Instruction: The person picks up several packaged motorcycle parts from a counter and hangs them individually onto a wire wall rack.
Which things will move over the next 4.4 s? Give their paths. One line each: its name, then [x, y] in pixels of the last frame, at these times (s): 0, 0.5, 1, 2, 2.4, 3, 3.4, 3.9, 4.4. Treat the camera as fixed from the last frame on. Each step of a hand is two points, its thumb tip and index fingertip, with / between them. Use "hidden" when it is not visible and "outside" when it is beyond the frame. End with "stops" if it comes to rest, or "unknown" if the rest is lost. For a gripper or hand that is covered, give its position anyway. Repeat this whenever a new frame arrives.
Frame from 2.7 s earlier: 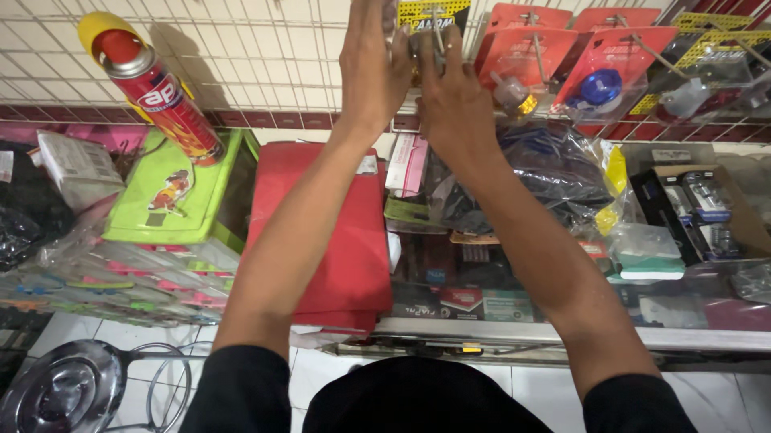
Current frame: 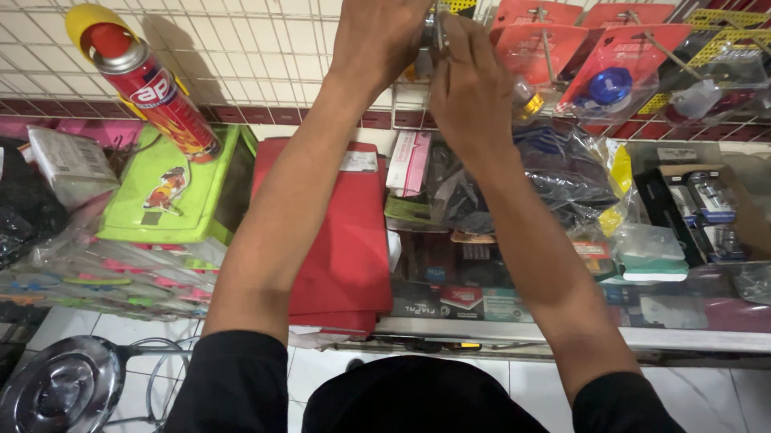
right hand: [442, 52]/[447, 20] [439, 71]/[446, 47] [436, 83]/[444, 48] [385, 296]/[357, 272] outside outside outside outside unknown

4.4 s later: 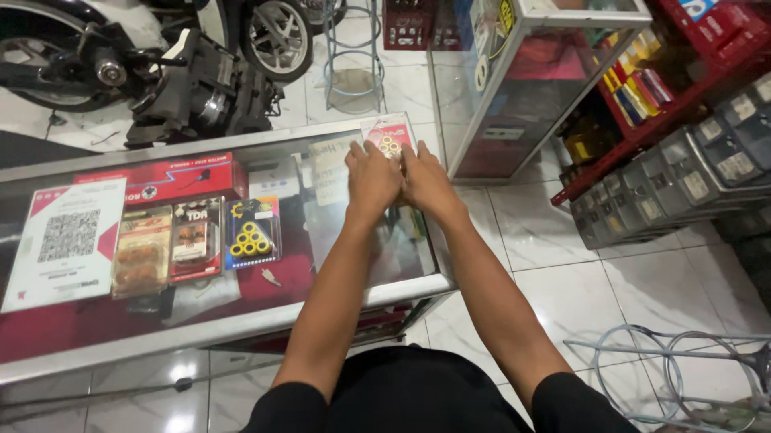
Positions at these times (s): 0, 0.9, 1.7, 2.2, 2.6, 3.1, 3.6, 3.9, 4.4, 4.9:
red HVS roller pack: [388, 142] [412, 165] [673, 373] outside outside outside outside outside hidden hidden
left hand: [399, 158]/[366, 142] [417, 166]/[402, 152] [705, 335]/[714, 290] outside outside outside outside unknown
right hand: [398, 191]/[408, 144] [427, 185]/[433, 166] [716, 391]/[766, 371] outside outside outside unknown

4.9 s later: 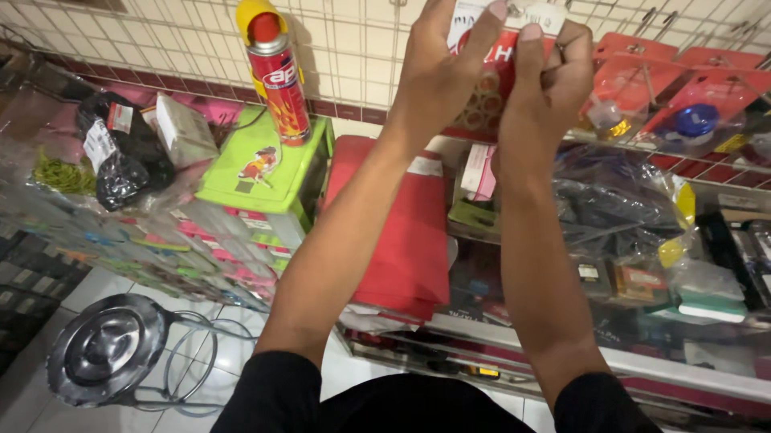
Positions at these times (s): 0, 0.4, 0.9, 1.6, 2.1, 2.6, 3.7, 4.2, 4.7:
red HVS roller pack: [492, 72] [488, 39] [486, 38] [483, 29] [481, 36] [478, 11] outside [478, 3] [468, 7]
left hand: [498, 12]/outside outside outside outside outside outside unknown
right hand: [534, 29]/[535, 35] outside outside outside [512, 13]/outside [494, 9]/outside [479, 31]/outside [457, 49]/[462, 10] [450, 73]/[454, 32]

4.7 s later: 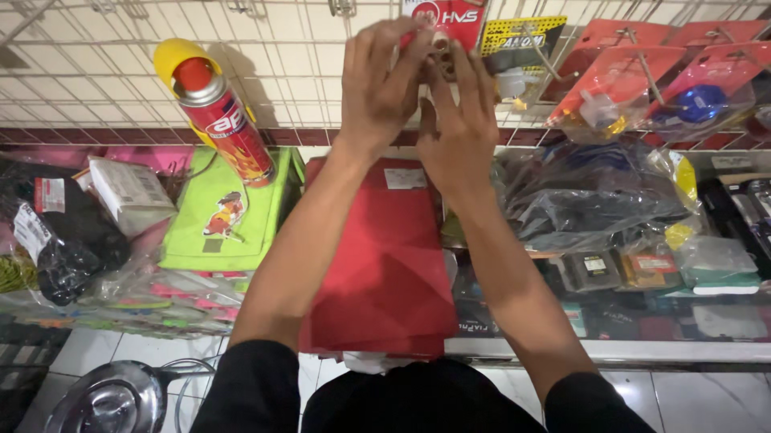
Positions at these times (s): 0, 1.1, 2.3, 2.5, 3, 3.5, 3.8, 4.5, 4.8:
red HVS roller pack: [442, 34] [525, 88] hidden hidden hidden hidden hidden hidden hidden
left hand: [420, 61]/[428, 30] [446, 303]/[427, 262] outside outside outside unknown
right hand: [430, 104]/[429, 62] [465, 301]/[442, 280] outside outside outside unknown

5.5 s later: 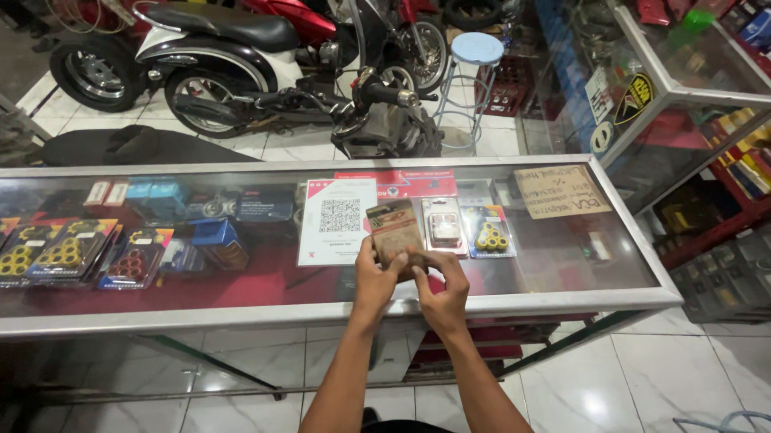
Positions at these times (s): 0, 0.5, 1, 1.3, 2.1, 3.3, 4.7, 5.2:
tan pack of orange rollers: [396, 233] [435, 246] [521, 322] [674, 422] outside outside hidden hidden
left hand: [406, 255]/[391, 238] [435, 269]/[421, 228] [512, 285]/[509, 281] [634, 359]/[630, 352] outside outside unknown
right hand: [415, 268]/[422, 250] [439, 286]/[459, 257] [500, 346]/[514, 324] [606, 422]/[640, 410] outside outside unknown

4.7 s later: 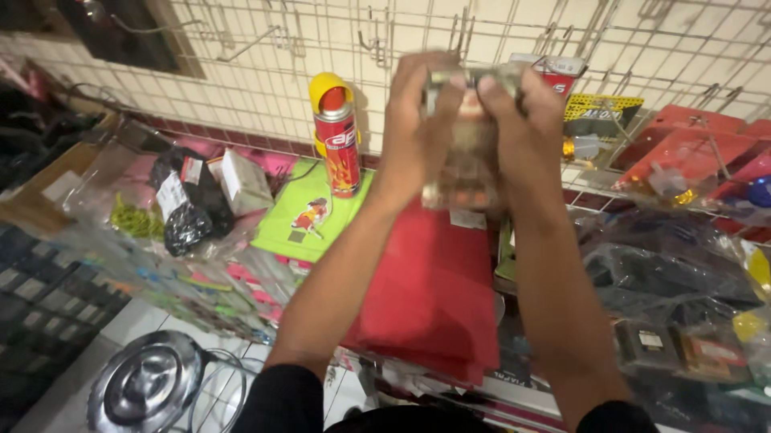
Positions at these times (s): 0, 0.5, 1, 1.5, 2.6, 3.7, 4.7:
tan pack of orange rollers: [467, 138] [459, 64] [461, 79] [454, 102] [455, 71] [452, 73] [497, 117]
left hand: [458, 80]/[457, 66] outside [461, 7]/[461, 6] [453, 41]/[460, 27] [466, 61]/[461, 31] [449, 66]/[450, 40] [425, 292]/[417, 253]
right hand: [488, 81]/[486, 86] outside [481, 15]/[479, 5] [474, 43]/[460, 35] [474, 49]/[488, 17] [445, 106]/[461, 66] [440, 301]/[422, 272]

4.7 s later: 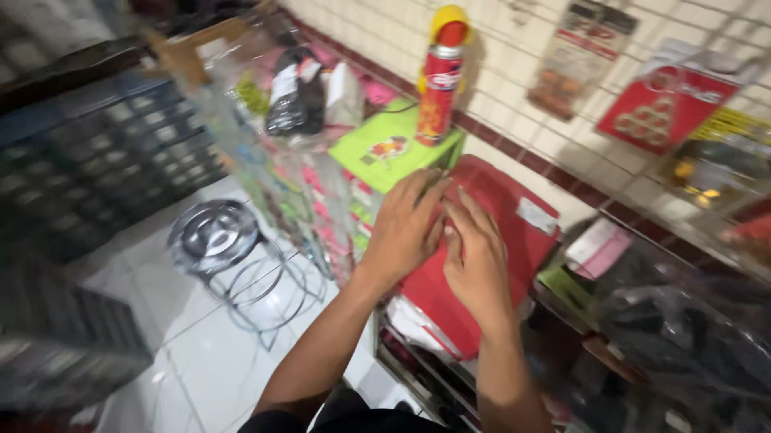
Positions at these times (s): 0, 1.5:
left hand: [441, 218]/[445, 176] outside
right hand: [451, 231]/[446, 199] outside

